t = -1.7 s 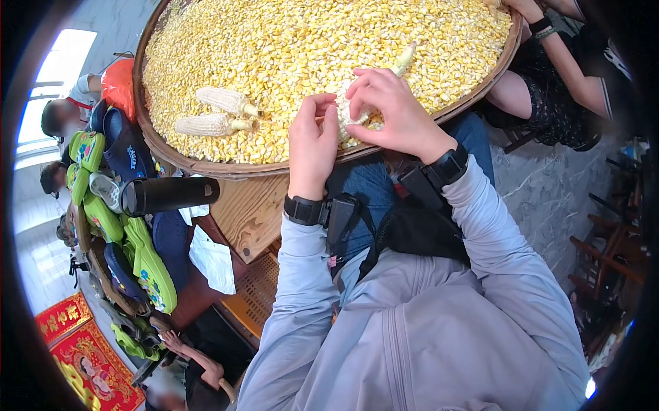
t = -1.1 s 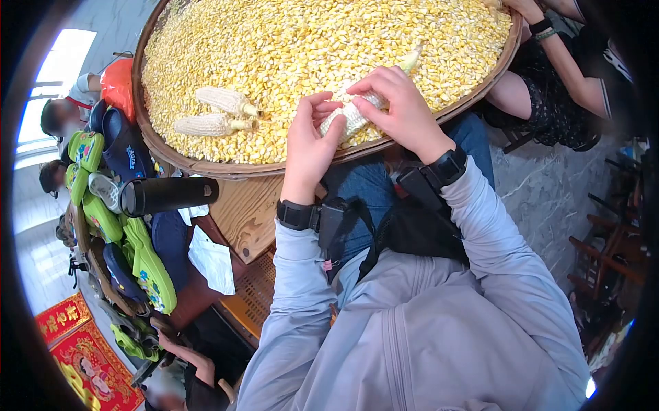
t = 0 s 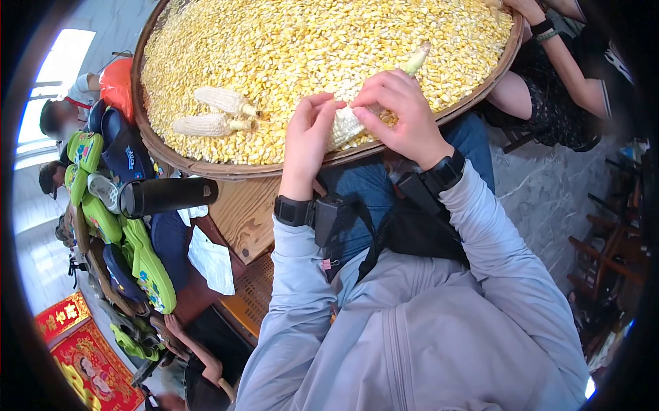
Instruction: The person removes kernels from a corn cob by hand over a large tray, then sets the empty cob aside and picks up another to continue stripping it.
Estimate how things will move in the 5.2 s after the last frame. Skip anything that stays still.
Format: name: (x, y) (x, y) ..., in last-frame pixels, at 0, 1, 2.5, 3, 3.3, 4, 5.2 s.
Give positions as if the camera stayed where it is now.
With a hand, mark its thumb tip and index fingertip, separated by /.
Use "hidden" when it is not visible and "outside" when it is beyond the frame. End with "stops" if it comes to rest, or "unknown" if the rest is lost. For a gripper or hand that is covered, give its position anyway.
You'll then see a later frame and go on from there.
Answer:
white corn cob with a pale green stalk: (362, 108) (366, 109) (362, 91) (355, 100) (354, 104) (353, 97) (355, 98)
left hand: (331, 101)/(331, 95) (350, 119)/(335, 100) (348, 113)/(328, 86) (350, 128)/(325, 94) (338, 128)/(324, 93) (351, 126)/(322, 103) (349, 127)/(322, 103)
right hand: (355, 112)/(361, 108) (361, 94)/(369, 97) (362, 91)/(362, 75) (373, 93)/(370, 67) (373, 111)/(357, 89) (372, 105)/(362, 76) (358, 103)/(366, 81)

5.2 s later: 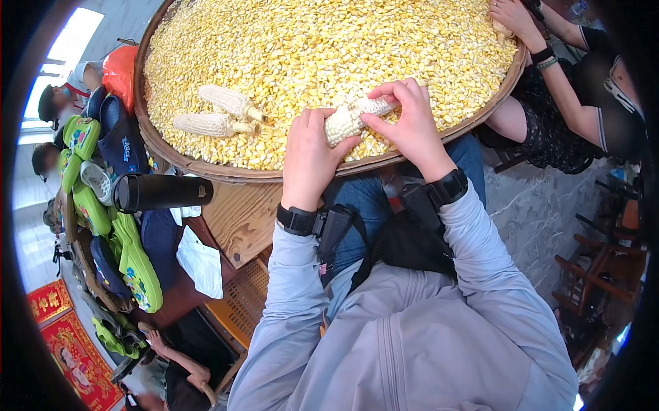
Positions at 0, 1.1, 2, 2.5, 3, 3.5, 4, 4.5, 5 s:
right hand: (365, 117)/(375, 96) (360, 127)/(364, 118) (358, 132)/(359, 120) (362, 123)/(363, 117) (365, 124)/(365, 117) (357, 118)/(366, 112) (363, 122)/(363, 115) (364, 119)/(369, 113) (362, 106)/(372, 92)

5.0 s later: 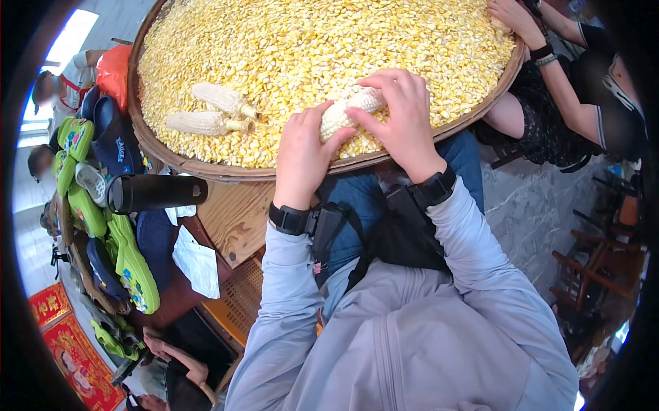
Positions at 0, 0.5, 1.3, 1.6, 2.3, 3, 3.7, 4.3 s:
right hand: (357, 102)/(368, 87) (348, 112)/(362, 87) (353, 108)/(362, 81) (353, 110)/(362, 83) (351, 106)/(361, 86) (340, 119)/(359, 90) (349, 106)/(360, 95) (346, 102)/(359, 93)

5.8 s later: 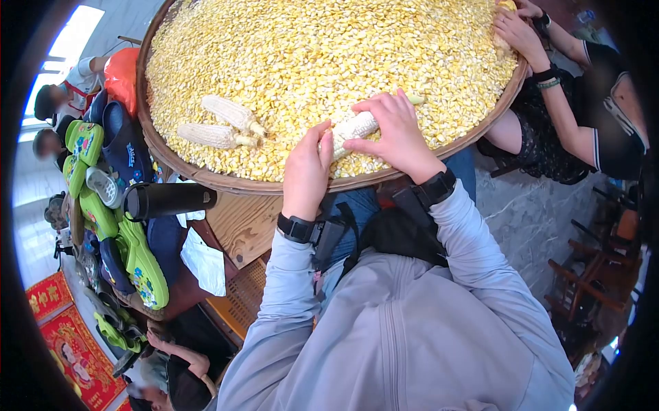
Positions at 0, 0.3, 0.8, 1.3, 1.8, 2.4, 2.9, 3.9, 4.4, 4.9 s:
left hand: (329, 134)/(326, 125) (327, 133)/(325, 126) (326, 133)/(326, 126) (321, 132)/(324, 124) (321, 132)/(324, 122) (320, 133)/(318, 117) (324, 135)/(316, 114) stops

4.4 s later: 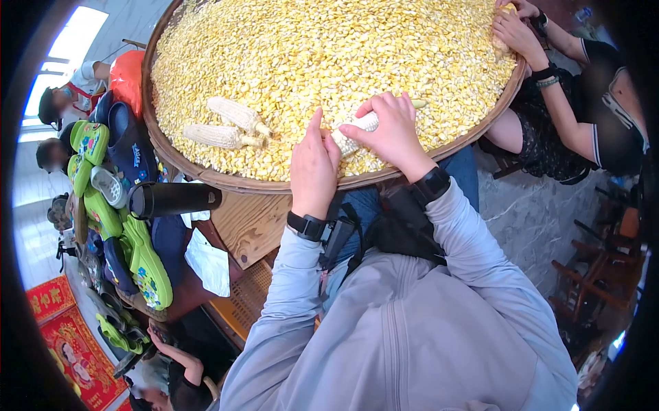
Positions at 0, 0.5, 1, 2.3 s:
left hand: (329, 138)/(316, 111) (331, 142)/(317, 111) (331, 140)/(316, 112) (331, 134)/(328, 139)
right hand: (342, 130)/(363, 117) (342, 133)/(361, 108) (357, 144)/(354, 122) (357, 154)/(353, 145)

